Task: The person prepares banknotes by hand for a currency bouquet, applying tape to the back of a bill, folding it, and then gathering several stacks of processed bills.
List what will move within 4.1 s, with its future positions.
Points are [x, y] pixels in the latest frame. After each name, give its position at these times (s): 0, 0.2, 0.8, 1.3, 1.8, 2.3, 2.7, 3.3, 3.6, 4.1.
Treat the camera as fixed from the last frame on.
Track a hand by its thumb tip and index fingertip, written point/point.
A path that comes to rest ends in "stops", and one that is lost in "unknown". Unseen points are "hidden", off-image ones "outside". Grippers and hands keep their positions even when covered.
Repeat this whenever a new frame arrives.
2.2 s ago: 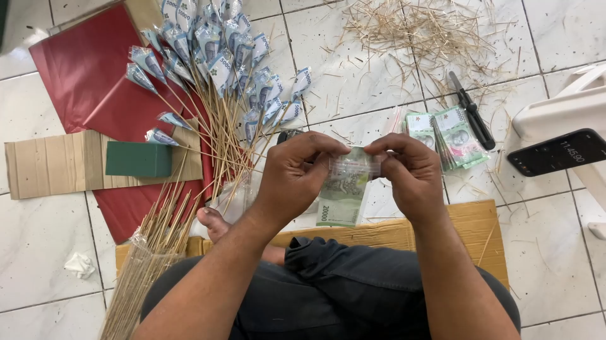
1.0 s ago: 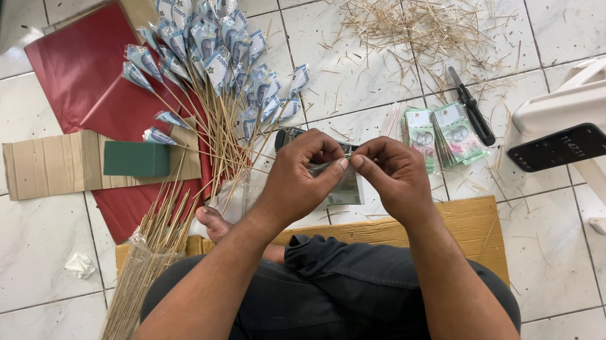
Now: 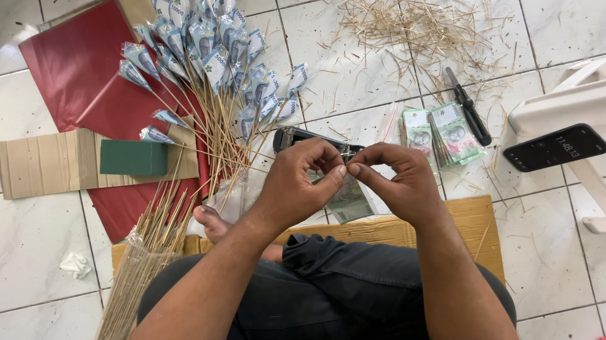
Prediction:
green 20000 banknote in clear plastic sleeve: [351, 196] [347, 174] [359, 171] [363, 162] [356, 160] [361, 157] [355, 161] [363, 169] [357, 164] [365, 177]
left hand: [342, 168]/[345, 168] [340, 169]/[344, 170] [343, 172]/[347, 167] [332, 154]/[338, 157] [333, 161]/[345, 157] [351, 179]/[356, 165] [340, 168]/[351, 171] [335, 162]/[343, 164] [328, 154]/[333, 157] [362, 185]/[363, 179]
right hand: [352, 166]/[352, 165] [357, 167]/[354, 157] [378, 157]/[380, 158] [389, 160]/[392, 160] [355, 184]/[369, 165] [363, 170]/[367, 173] [361, 178]/[367, 179] [396, 161]/[406, 164] [375, 185]/[394, 162] [370, 174]/[370, 181]

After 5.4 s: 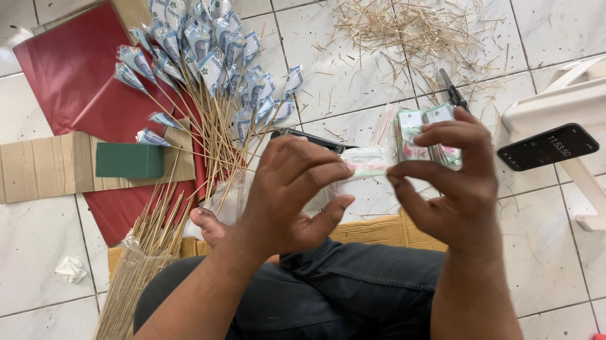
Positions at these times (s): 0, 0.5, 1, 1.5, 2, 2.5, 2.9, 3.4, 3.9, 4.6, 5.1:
green 20000 banknote in clear plastic sleeve: [365, 164] [359, 187] [371, 174] [351, 188] [345, 184] [361, 178] [363, 179] [351, 197] [347, 200] [387, 210] [376, 226]
left hand: [350, 195]/[350, 174] [344, 187]/[350, 191] [331, 183]/[338, 180] [345, 183]/[342, 186] [345, 192]/[350, 172] [340, 181]/[341, 183] [338, 177]/[319, 165] [321, 163]/[313, 150] [343, 174]/[340, 183] [348, 189]/[342, 195] [352, 193]/[349, 201]
right hand: [391, 168]/[393, 174] [369, 180]/[370, 186] [411, 161]/[415, 164] [359, 183]/[360, 186] [372, 175]/[376, 176] [385, 169]/[390, 167] [392, 177]/[398, 171] [375, 170]/[375, 170] [364, 167]/[355, 167] [399, 160]/[404, 168] [361, 193]/[370, 196]

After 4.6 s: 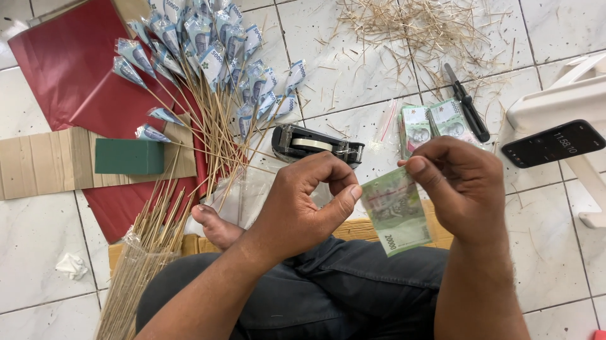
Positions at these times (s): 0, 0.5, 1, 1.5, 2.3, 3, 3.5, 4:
green 20000 banknote in clear plastic sleeve: [396, 210] [384, 226] [395, 220] [400, 213] [348, 198] [382, 213] [378, 214] [375, 193]
left hand: [357, 189]/[351, 195] [360, 193]/[356, 201] [358, 203]/[353, 210] [359, 199]/[354, 207] [326, 146]/[330, 137] [353, 188]/[353, 192] [351, 188]/[352, 186] [341, 166]/[332, 174]
right hand: [408, 159]/[413, 167] [369, 193]/[377, 196] [384, 181]/[392, 185] [404, 168]/[410, 177] [366, 162]/[365, 172] [386, 162]/[387, 178] [395, 178]/[404, 180] [398, 167]/[405, 168]

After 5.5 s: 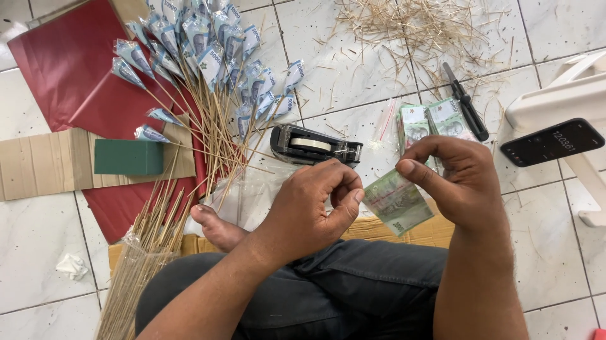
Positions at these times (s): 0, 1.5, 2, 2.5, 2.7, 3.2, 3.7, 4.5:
green 20000 banknote in clear plastic sleeve: [396, 201] [365, 221] [351, 155] [361, 171] [366, 176] [379, 194] [368, 188] [375, 191]
left hand: [358, 194]/[354, 201] [350, 206]/[362, 186] [313, 159]/[305, 112] [333, 173]/[332, 130] [340, 180]/[340, 136] [346, 195]/[349, 148] [346, 192]/[352, 147] [353, 192]/[357, 150]
right hand: [401, 163]/[407, 166] [359, 176]/[361, 177] [360, 160]/[359, 122] [356, 159]/[352, 141] [356, 161]/[353, 150] [379, 160]/[370, 159] [386, 132]/[387, 136] [437, 161]/[430, 155]

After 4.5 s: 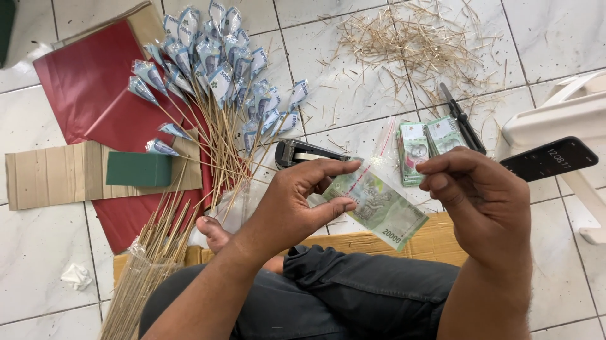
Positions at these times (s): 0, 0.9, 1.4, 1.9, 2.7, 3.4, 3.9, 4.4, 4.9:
green 20000 banknote in clear plastic sleeve: [374, 202] [373, 200] [370, 200] [367, 200] [370, 201] [370, 211] [362, 206] [355, 204] [356, 207]
left hand: [353, 203]/[357, 163] [358, 206]/[362, 163] [362, 211]/[368, 171] [363, 213]/[374, 178] [361, 211]/[366, 171] [360, 212]/[368, 170] [349, 188]/[353, 170] [348, 183]/[350, 190] [347, 189]/[354, 188]
right hand: [433, 175]/[426, 168] [385, 200]/[385, 181] [379, 200]/[395, 193] [372, 197]/[391, 193] [374, 199]/[397, 188] [371, 197]/[373, 158] [362, 201]/[361, 163] [352, 196]/[353, 167] [356, 188]/[354, 187]

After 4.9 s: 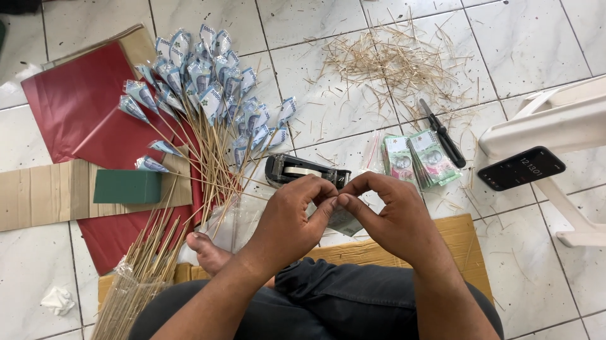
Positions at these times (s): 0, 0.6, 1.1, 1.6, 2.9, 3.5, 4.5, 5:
green 20000 banknote in clear plastic sleeve: [343, 216] [361, 214] [400, 156] [292, 164] [323, 169] [288, 174] [307, 160] [313, 170]
left hand: [334, 199]/[341, 198] [336, 200]/[338, 198] [309, 168]/[333, 188] [333, 194]/[326, 173] [224, 135]/[226, 122] [325, 178]/[333, 169] [307, 176]/[318, 177] [257, 153]/[263, 138]
right hand: [342, 198]/[341, 197] [371, 178]/[368, 182] [423, 159]/[419, 165] [331, 211]/[333, 172] [371, 180]/[364, 204] [320, 197]/[322, 212] [343, 186]/[341, 209] [350, 197]/[345, 216]

